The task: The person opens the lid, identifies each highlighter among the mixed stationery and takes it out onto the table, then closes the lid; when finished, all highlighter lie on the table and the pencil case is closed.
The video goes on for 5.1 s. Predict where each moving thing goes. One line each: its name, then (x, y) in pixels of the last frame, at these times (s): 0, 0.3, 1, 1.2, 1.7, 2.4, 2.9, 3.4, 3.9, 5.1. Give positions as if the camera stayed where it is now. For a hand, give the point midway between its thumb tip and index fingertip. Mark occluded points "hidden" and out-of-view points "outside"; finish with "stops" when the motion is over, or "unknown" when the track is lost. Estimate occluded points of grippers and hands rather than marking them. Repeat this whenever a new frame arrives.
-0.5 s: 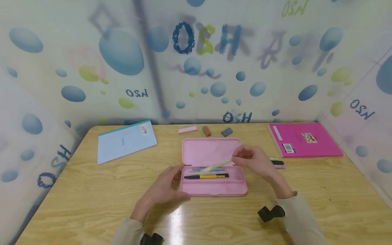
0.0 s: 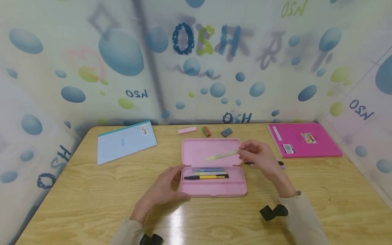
pale yellow highlighter: (223, 155) (225, 149) (243, 155) (250, 157) (265, 162) (268, 166) (269, 167) (271, 169) stops
right hand: (236, 150) (241, 146) (258, 152) (264, 156) (280, 161) (281, 163) (284, 166) (284, 170) (284, 171) (258, 146)

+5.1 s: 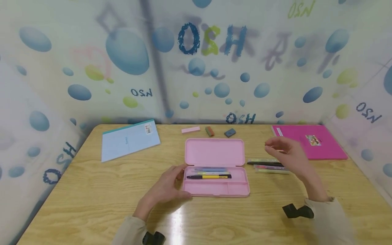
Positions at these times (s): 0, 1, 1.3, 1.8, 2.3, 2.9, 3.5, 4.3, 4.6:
yellow and black pen: (209, 177) (209, 177) (209, 177) (209, 177) (209, 178) (211, 175) (212, 172) (217, 162) (220, 157)
right hand: (262, 147) (226, 167) (226, 171) (224, 176) (224, 178) (226, 169) (225, 165) (231, 154) (235, 149)

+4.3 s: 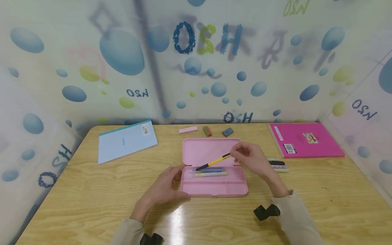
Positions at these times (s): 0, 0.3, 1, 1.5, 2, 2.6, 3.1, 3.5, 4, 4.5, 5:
yellow and black pen: (214, 162) (217, 156) (243, 154) (265, 162) (272, 166) (274, 170) stops
right hand: (228, 153) (232, 148) (261, 148) (283, 155) (290, 159) (291, 166) (289, 170) (290, 170) (289, 161) (259, 152) (234, 157)

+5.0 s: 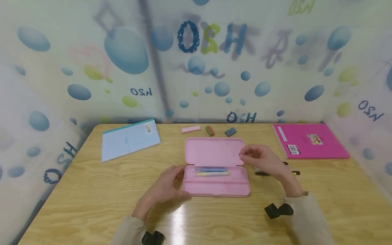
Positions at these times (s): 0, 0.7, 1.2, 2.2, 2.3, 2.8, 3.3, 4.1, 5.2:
white highlighter with yellow tip: (214, 174) (214, 174) (213, 174) (213, 176) (213, 177) (214, 173) (218, 166) (226, 155) (260, 162)
right hand: (237, 157) (224, 170) (224, 172) (224, 176) (224, 176) (224, 169) (227, 160) (239, 151) (275, 160)

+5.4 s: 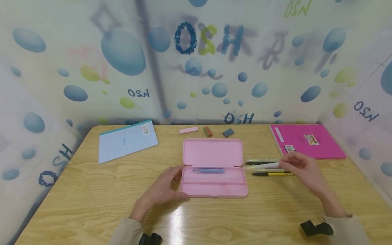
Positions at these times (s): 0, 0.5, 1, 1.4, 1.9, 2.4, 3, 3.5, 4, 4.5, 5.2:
white highlighter with yellow tip: (263, 166) (272, 175) (277, 175) (278, 177) stops
blue highlighter: (209, 171) (209, 171) (209, 171) (209, 171) (209, 171) (209, 171) (209, 171) (209, 171) (209, 171) (209, 174) (209, 179)
right hand: (278, 163) (287, 168) (292, 167) (293, 176) (293, 177) (293, 174) (266, 147) (226, 153) (217, 171) (217, 176) (219, 178)

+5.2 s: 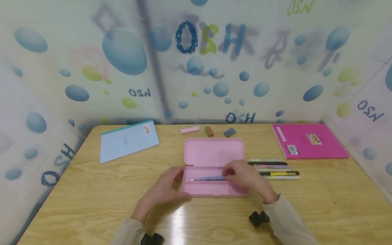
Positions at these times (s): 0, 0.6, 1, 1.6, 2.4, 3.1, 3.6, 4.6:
blue highlighter: (210, 179) (211, 174) (212, 173) (218, 159) (245, 157) (276, 166) (279, 177) (284, 181)
right hand: (221, 178) (221, 171) (222, 169) (230, 156) (260, 156) (291, 164) (293, 171) (296, 179)

